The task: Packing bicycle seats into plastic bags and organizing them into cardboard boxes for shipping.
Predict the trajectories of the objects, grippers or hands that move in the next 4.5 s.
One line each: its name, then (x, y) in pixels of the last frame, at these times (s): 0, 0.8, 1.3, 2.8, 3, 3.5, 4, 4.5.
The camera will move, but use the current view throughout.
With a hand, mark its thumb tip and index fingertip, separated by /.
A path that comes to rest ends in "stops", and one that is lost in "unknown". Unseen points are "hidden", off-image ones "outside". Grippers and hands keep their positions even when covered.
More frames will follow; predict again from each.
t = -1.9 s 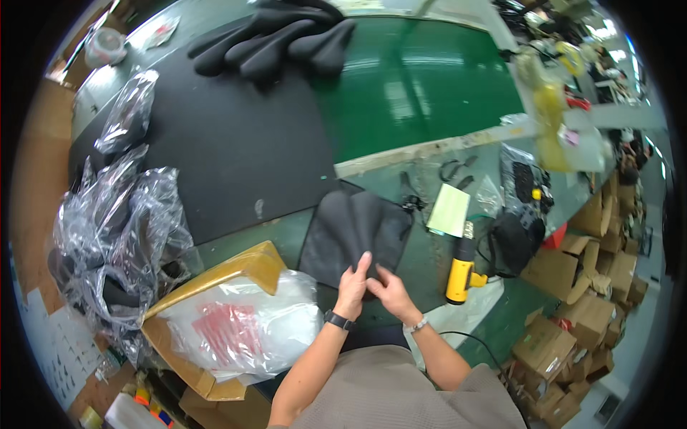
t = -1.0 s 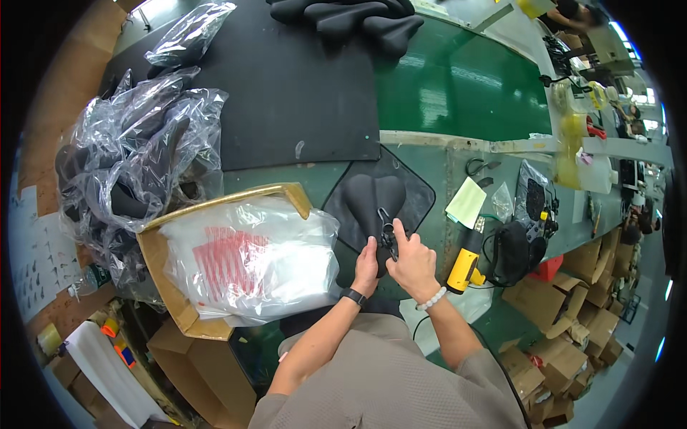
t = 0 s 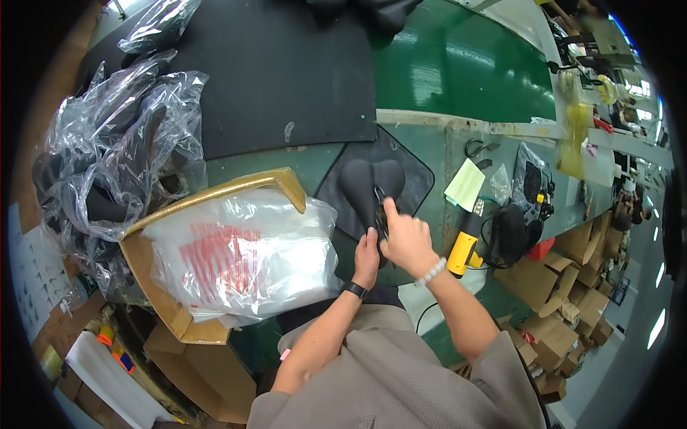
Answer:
black bicycle seat: (371, 191) (369, 193) (367, 196) (376, 205) (371, 216) (315, 251) (306, 250) (288, 212)
black snips: (380, 214) (396, 186) (448, 176) stops
clear plastic bag with red print: (240, 255) (240, 255) (240, 255) (240, 255) (245, 248) (249, 247) (262, 256) (261, 206)
left hand: (370, 229)/(381, 231) (371, 221)/(389, 231) (363, 225)/(379, 234) (301, 255)/(291, 256) (285, 257)/(288, 250) (259, 242)/(267, 243) (210, 253)/(218, 246) (283, 320)/(280, 320)
right hand: (390, 237)/(391, 200) (399, 208)/(413, 170) (378, 179)/(403, 164) (395, 255)/(383, 244) (400, 286)/(381, 258) (350, 292)/(361, 250) (342, 298)/(354, 254) (340, 288)/(330, 269)

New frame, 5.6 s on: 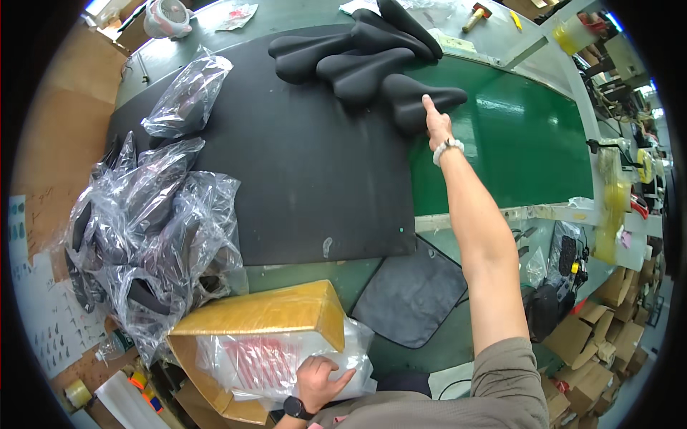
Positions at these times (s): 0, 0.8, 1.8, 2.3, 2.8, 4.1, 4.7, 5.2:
black bicycle seat: (416, 100) (403, 303) (362, 374) (317, 363) (260, 355) hidden hidden hidden
black bicycle seat: (360, 73) (360, 73) (360, 73) (360, 73) (360, 73) (409, 248) (422, 309) (423, 356)
clear plastic bag with red print: (281, 359) (284, 352) (287, 351) (302, 369) (273, 350) hidden hidden hidden
clear plastic bag with red print: hidden hidden hidden hidden (267, 367) (267, 367) (287, 365) (286, 367)
left hand: (351, 371)/(334, 369) (340, 352)/(331, 351) (317, 354)/(325, 354) (374, 414)/(378, 411) (284, 391)/(296, 373) (281, 303)/(270, 291) (327, 354)/(324, 349) (309, 352)/(316, 348)
right hand: (424, 96)/(437, 116) (400, 331)/(401, 326) (387, 397)/(406, 372) (366, 400)/(363, 378) (311, 420)/(304, 395) (424, 239)/(429, 230) (435, 321)/(449, 308) (429, 367)/(440, 333)

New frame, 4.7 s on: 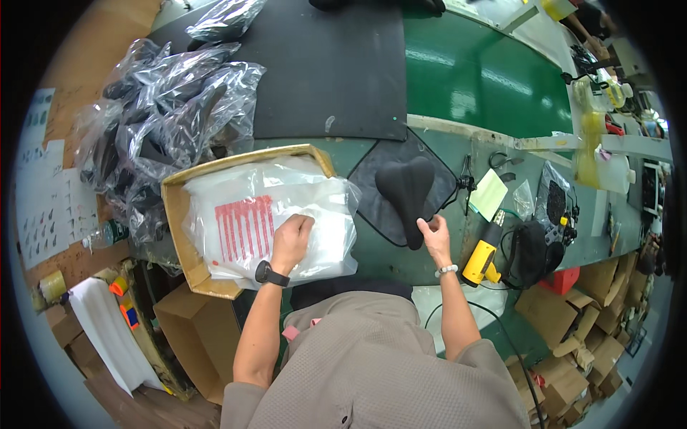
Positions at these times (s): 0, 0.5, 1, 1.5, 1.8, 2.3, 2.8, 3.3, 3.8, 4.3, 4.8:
black bicycle seat: (407, 191) (405, 195) (376, 215) (386, 201) (378, 213) (354, 241) (353, 228) (301, 239) (302, 183) (118, 120) hidden
clear plastic bag with red print: (270, 223) (268, 227) (264, 230) (264, 230) (264, 230) (264, 230) (263, 226) (272, 227) (293, 162) (142, 128) hidden
left hand: (311, 222)/(309, 221) (293, 220)/(301, 222) (388, 253)/(373, 229) (376, 241)/(327, 197) (362, 230)/(347, 166) (324, 217)/(318, 217) (312, 229)/(312, 224) (252, 228)/(259, 226) (324, 301)/(326, 289) (144, 163)/(158, 153) (247, 159)/(249, 157)
right hand: (420, 220)/(435, 215) (412, 244)/(423, 215) (388, 270)/(394, 234) (397, 274)/(405, 230) (394, 291)/(406, 239) (410, 305)/(403, 255) (401, 298)/(402, 245) (352, 271)/(346, 234) (356, 240)/(356, 205) (267, 224)/(262, 186) (343, 35)/(373, 30)

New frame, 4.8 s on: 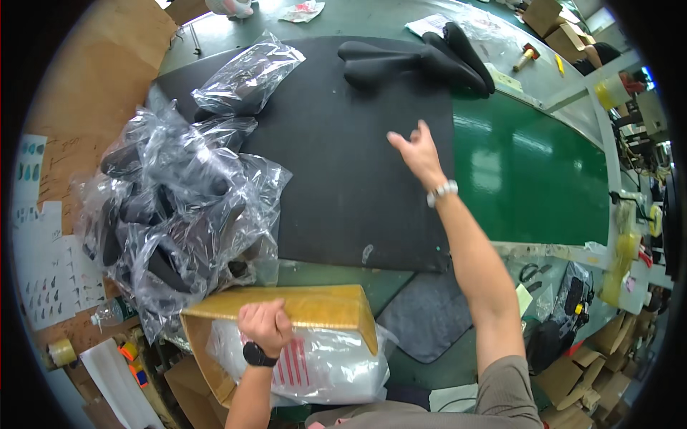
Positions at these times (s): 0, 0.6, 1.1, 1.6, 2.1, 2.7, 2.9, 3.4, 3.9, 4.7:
black bicycle seat: (381, 65) (357, 112) (449, 337) (442, 321) (447, 354) (335, 403) (316, 409) (306, 424) (165, 232) (163, 235)
black bicycle seat: (455, 68) (455, 68) (455, 68) (455, 68) (455, 68) (455, 68) (455, 68) (455, 68) (455, 68) (440, 64)
clear plastic bag with red print: (306, 361) (306, 361) (306, 361) (302, 350) (301, 347) (298, 352) (301, 377) (328, 350) (168, 220) (160, 245)
left hand: (280, 309)/(281, 302) (291, 317)/(288, 314) (345, 354)/(335, 348) (333, 356)/(332, 348) (317, 352)/(320, 347) (269, 355)/(281, 357) (380, 413)/(384, 409) (326, 399)/(321, 381) (180, 265)/(162, 257) (173, 285)/(167, 285)
right hand: (390, 136)/(422, 123) (387, 147)/(377, 112) (423, 337)/(441, 318) (453, 329)/(463, 311) (436, 364)/(435, 353) (364, 395)/(374, 370) (357, 402)/(357, 388) (338, 399)/(333, 393) (436, 236)/(442, 222) (462, 89)/(472, 72)

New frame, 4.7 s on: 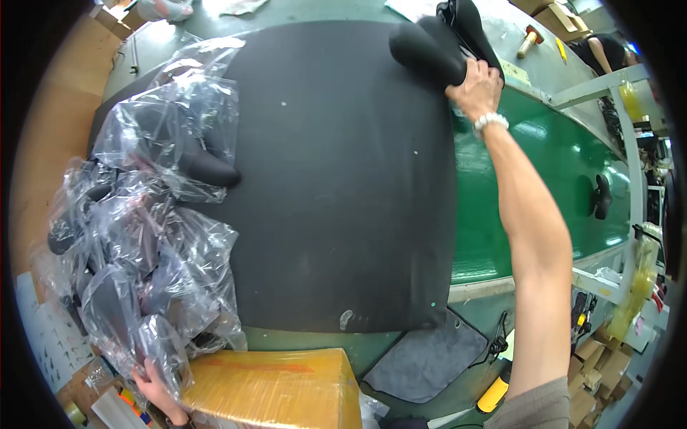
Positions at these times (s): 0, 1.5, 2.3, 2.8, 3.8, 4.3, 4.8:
black bicycle seat: (427, 53) outside outside outside outside outside outside
clear plastic bag with red print: hidden (279, 406) (287, 405) outside outside outside outside
black seat in clear bag: hidden hidden hidden hidden (115, 378) (118, 298) outside
left hand: (144, 360)/(140, 356) (313, 412)/(315, 408) (258, 411)/(264, 409) outside outside outside outside
right hand: (456, 84)/(469, 62) outside outside outside (132, 375)/(116, 363) (128, 295)/(116, 270) outside

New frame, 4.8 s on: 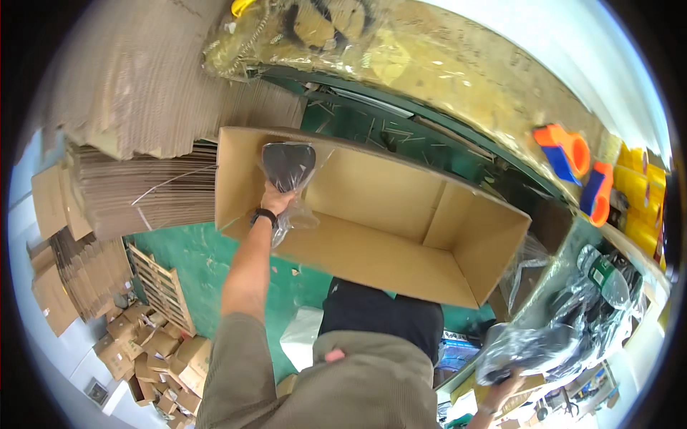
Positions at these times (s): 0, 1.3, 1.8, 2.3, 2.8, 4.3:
black bicycle seat: (288, 167) (295, 187) hidden hidden hidden hidden
black seat in clear bag: (526, 350) (327, 205) (317, 174) (321, 186) stops
black seat in clear bag: hidden hidden hidden (591, 316) (569, 327) (347, 189)
black seat in clear bag: hidden hidden hidden (584, 330) (571, 346) (374, 203)
left hand: (292, 194)/(270, 178) (338, 187)/(324, 173) (375, 208)/(369, 198) (565, 317)/(577, 294) (535, 335)/(539, 319) (345, 206)/(332, 188)
right hand: (513, 367)/(521, 357) (369, 248)/(372, 237) (490, 291)/(500, 283) (568, 323)/(578, 326) (559, 356)/(571, 351) (362, 178)/(367, 175)

